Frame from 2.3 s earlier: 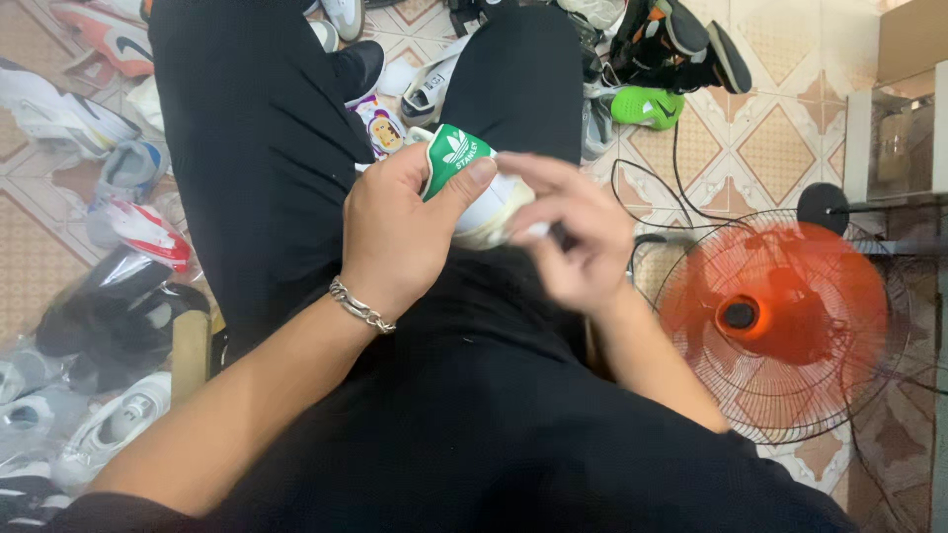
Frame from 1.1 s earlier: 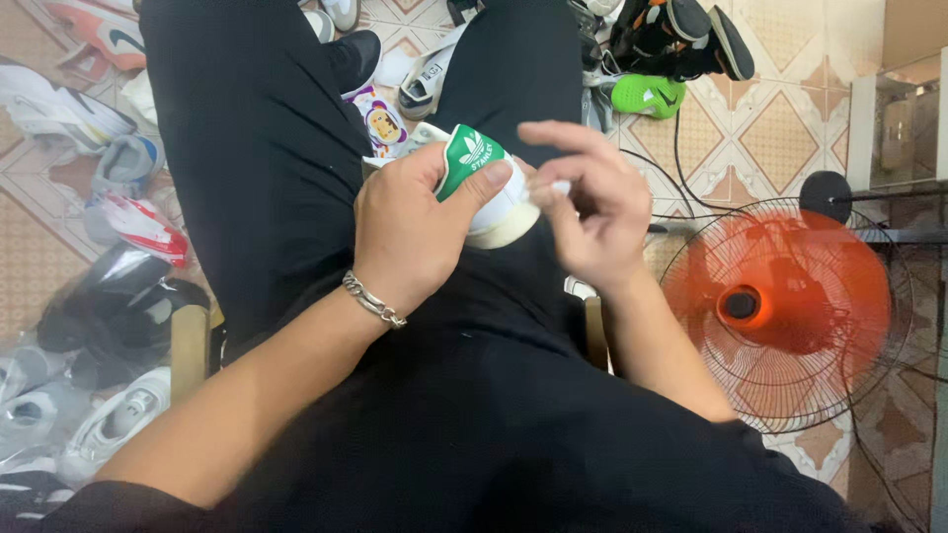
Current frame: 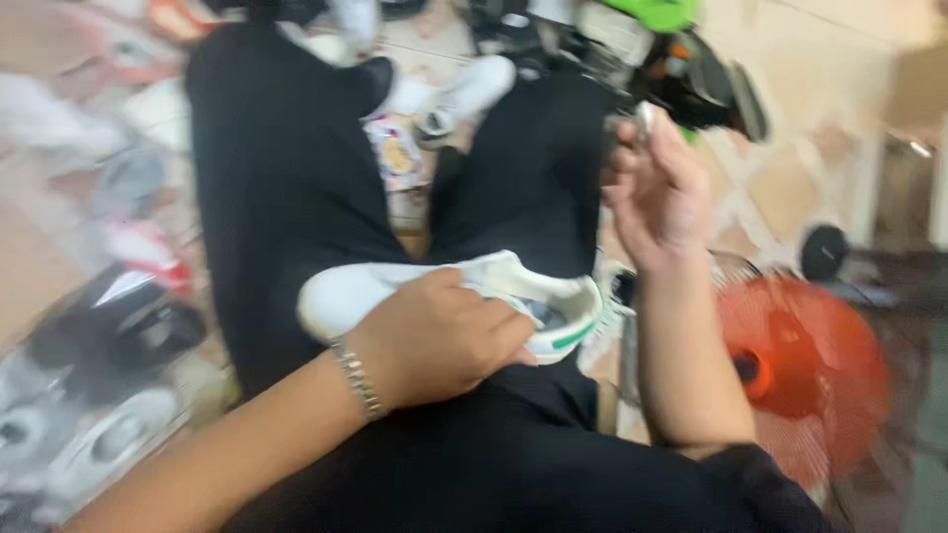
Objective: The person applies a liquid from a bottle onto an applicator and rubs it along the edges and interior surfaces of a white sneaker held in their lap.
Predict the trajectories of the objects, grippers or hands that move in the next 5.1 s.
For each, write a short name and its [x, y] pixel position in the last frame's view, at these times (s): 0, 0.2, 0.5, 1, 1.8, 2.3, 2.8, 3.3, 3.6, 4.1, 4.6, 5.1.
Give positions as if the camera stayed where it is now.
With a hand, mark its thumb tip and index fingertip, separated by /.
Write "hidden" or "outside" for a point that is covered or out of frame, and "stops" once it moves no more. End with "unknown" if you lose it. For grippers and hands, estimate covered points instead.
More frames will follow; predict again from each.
white sneaker with green heel tab: [452, 306] [468, 309] [470, 305] [470, 305] [470, 305] [470, 305] [470, 305] [470, 305] [470, 305] [470, 305] [454, 286] [486, 283]
small white cotton wad: [644, 118] [596, 102] [529, 37] [483, 33] [361, 20] [370, 34] [358, 40] [535, 22] [637, 106] [671, 150] [673, 220] [616, 270]
white plastic bottle with blue label: hidden [219, 244] [219, 244] [254, 261] outside outside [82, 2] [151, 126] [248, 227] hidden hidden hidden
left hand: [532, 352]/[503, 333] [498, 361]/[477, 328] [146, 165]/[164, 165] [269, 271]/[253, 253] outside outside [221, 3]/outside [202, 142]/[148, 120] [266, 225]/[245, 226] [248, 223]/[185, 188] [526, 388]/[526, 340] [535, 282]/[528, 259]
right hand: [653, 129]/[639, 115] [595, 101]/[595, 88] [536, 49]/[548, 20] [487, 41]/[492, 17] [353, 52]/outside [344, 58]/outside [323, 61]/outside [522, 45]/[540, 5] [640, 104]/[642, 95] [666, 135]/[662, 140] [692, 229]/[676, 209] [606, 272]/[636, 255]

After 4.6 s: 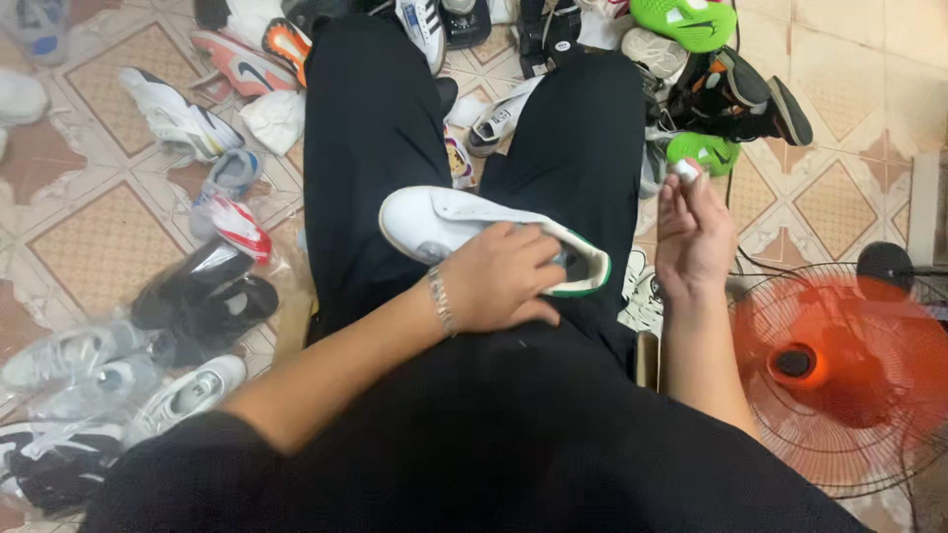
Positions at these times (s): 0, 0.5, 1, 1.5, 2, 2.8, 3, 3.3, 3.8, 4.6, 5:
white sneaker with green heel tab: [489, 237] [516, 237] [497, 217] [492, 225] [488, 230] [486, 230] [486, 234] [486, 230] [485, 229] [491, 219] [493, 216]
small white cotton wad: [686, 170] [636, 220] [592, 210] [583, 211] [580, 212] [586, 208] [585, 211] [586, 210] [566, 220] [561, 214] [557, 215]
left hand: [555, 316]/[554, 273] [560, 214]/[554, 202] [558, 188]/[544, 179] [568, 188]/[523, 205] [569, 189]/[521, 206] [566, 192]/[515, 202] [565, 191]/[516, 201] [564, 191]/[514, 199] [561, 186]/[512, 188] [555, 176]/[509, 175] [557, 174]/[509, 176]
right hand: [703, 173]/[689, 164] [627, 224]/[653, 205] [586, 212]/[592, 203] [587, 207]/[580, 215] [575, 211]/[572, 217] [584, 207]/[579, 213] [580, 212]/[578, 213] [581, 210]/[577, 214] [570, 212]/[571, 209] [554, 212]/[560, 213] [561, 212]/[563, 215]

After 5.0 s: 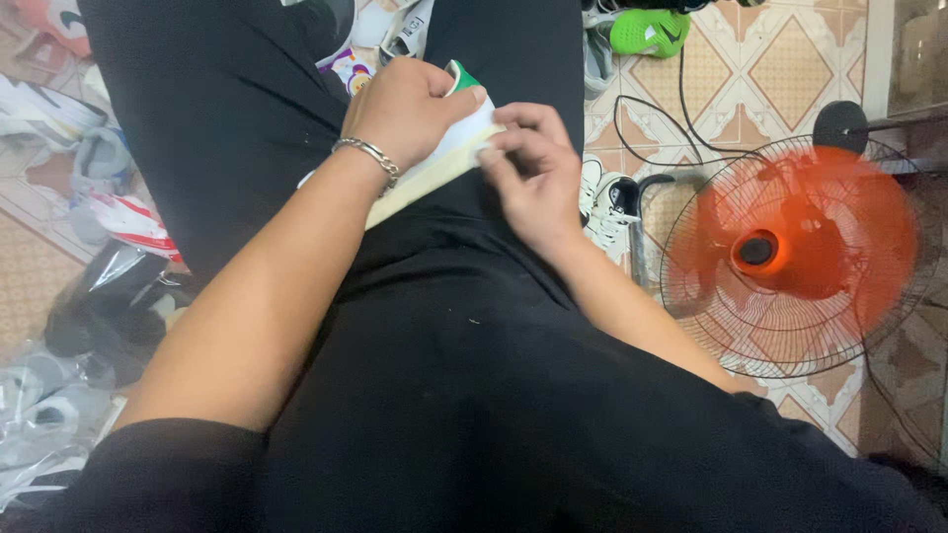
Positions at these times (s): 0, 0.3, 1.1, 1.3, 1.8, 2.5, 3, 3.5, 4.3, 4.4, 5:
white sneaker with green heel tab: [418, 157] [419, 157] [421, 159] [418, 160] [427, 173] [407, 196] [367, 166] [381, 170] [441, 177] [449, 178] [455, 173]
small white cotton wad: [484, 148] [485, 147] [512, 136] [512, 131] [537, 141] [531, 156] [495, 138] [475, 153] [487, 169] [524, 125] [521, 123]
left hand: [478, 94]/[416, 108] [477, 92]/[413, 106] [475, 92]/[411, 110] [479, 92]/[432, 79] [477, 197]/[523, 112] [475, 206]/[514, 120] [471, 186]/[500, 64] [356, 246]/[316, 155] [448, 251]/[425, 182] [454, 252]/[435, 184] [450, 245]/[439, 185]
right hand: [489, 144]/[492, 147] [488, 141]/[490, 144] [502, 134]/[504, 140] [506, 131]/[511, 135] [542, 137]/[540, 137] [525, 163]/[523, 169] [497, 143]/[501, 141] [478, 149]/[481, 152] [489, 157]/[500, 158] [514, 138]/[520, 138] [512, 134]/[520, 129]

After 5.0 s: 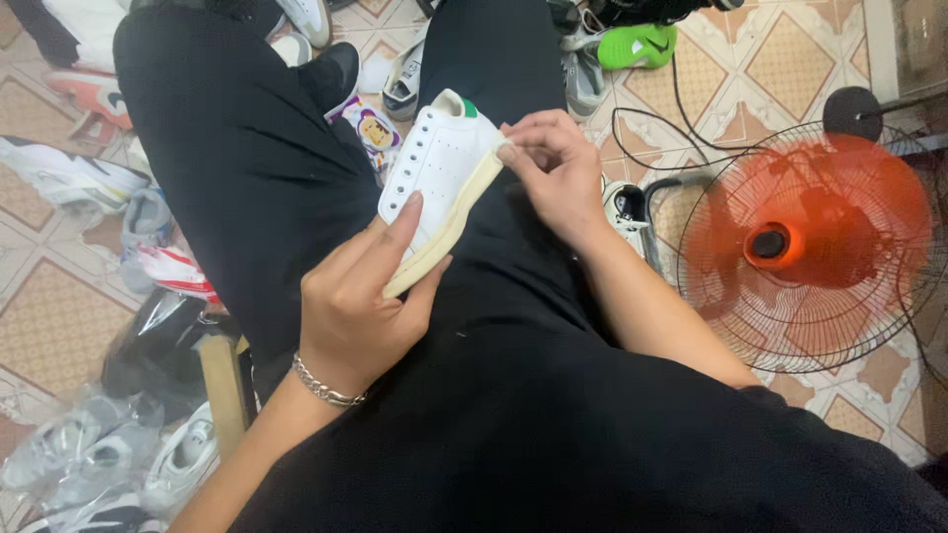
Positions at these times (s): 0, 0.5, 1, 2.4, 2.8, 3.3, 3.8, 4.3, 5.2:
small white cotton wad: [504, 145] [494, 171] [487, 186] [469, 185] [490, 145] [474, 171] [482, 164] [462, 223] [456, 250]
left hand: [439, 258]/[421, 204] [438, 253]/[414, 206] [439, 252]/[416, 204] [431, 249]/[421, 208] [436, 251]/[427, 212] [435, 252]/[427, 212] [437, 254]/[428, 211] [431, 264]/[432, 219] [435, 266]/[442, 221]
right hand: [497, 156]/[503, 151] [491, 173]/[496, 177] [489, 172]/[494, 175] [474, 173]/[484, 176] [488, 145]/[492, 153] [480, 159]/[487, 161] [476, 165]/[483, 168] [465, 214]/[466, 222] [457, 249]/[455, 249]

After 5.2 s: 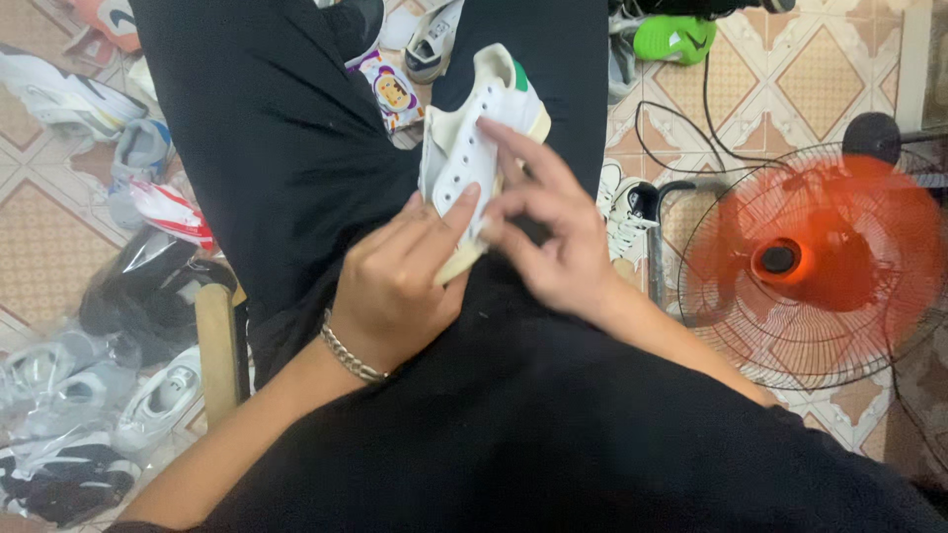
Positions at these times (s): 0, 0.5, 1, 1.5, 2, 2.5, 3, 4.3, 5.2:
white sneaker with green heel tab: [474, 160] [470, 160] [471, 155] [465, 158] [468, 157] [464, 158] stops
small white cotton wad: [486, 227] [476, 241] [490, 198] [488, 187] [481, 209] [489, 196] [489, 172] [508, 133] [577, 101]
left hand: [457, 240]/[473, 193] [450, 243]/[472, 196] [444, 234]/[452, 181] [453, 230]/[449, 177] [451, 227]/[449, 179] [454, 228]/[444, 178] [456, 231]/[447, 178] [447, 229]/[435, 175] [439, 230]/[425, 181]
right hand: [488, 226]/[483, 225] [488, 222]/[482, 223] [491, 203]/[488, 209] [493, 191]/[489, 199] [489, 197]/[494, 205] [489, 191]/[493, 197] [489, 170]/[493, 173] [505, 135]/[510, 136] [575, 107]/[586, 99]

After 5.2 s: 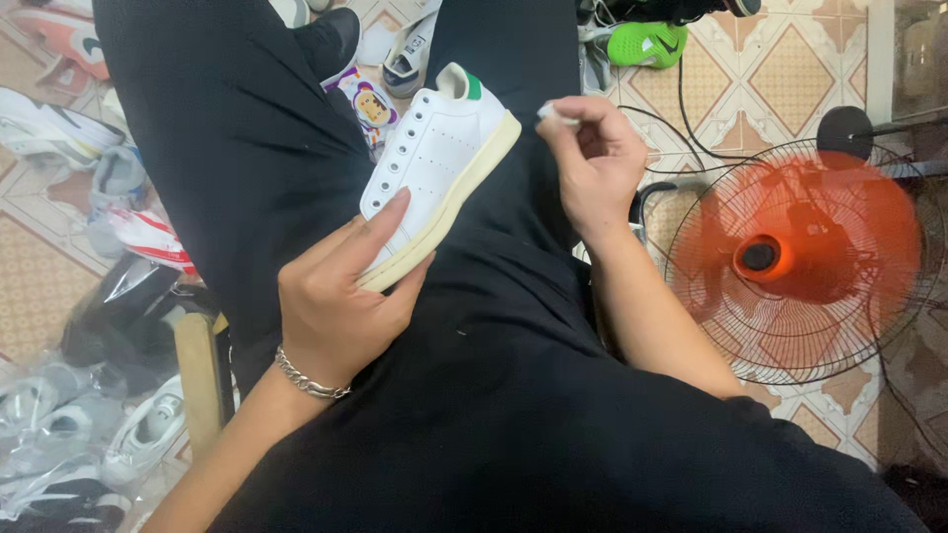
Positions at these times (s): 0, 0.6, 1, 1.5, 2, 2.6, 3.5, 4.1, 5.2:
white sneaker with green heel tab: [434, 175] [441, 181] [437, 178] [437, 176] [436, 179] [434, 178] [463, 183] [471, 205] [483, 199]
small white cotton wad: [551, 113] [504, 151] [489, 161] [501, 140] [485, 163] [475, 173] [497, 224] [522, 243] [505, 300]
left hand: [419, 247]/[401, 201] [430, 247]/[424, 201] [427, 246]/[419, 198] [429, 246]/[419, 197] [426, 246]/[422, 200] [426, 248]/[415, 197] [470, 238]/[413, 175] [493, 259]/[369, 200] [518, 276]/[472, 242]
right hand: [549, 118]/[559, 110] [502, 144]/[504, 145] [487, 156]/[490, 165] [505, 142]/[508, 151] [496, 155]/[512, 174] [479, 168]/[482, 170] [500, 224]/[496, 229] [524, 240]/[521, 245] [514, 282]/[514, 288]

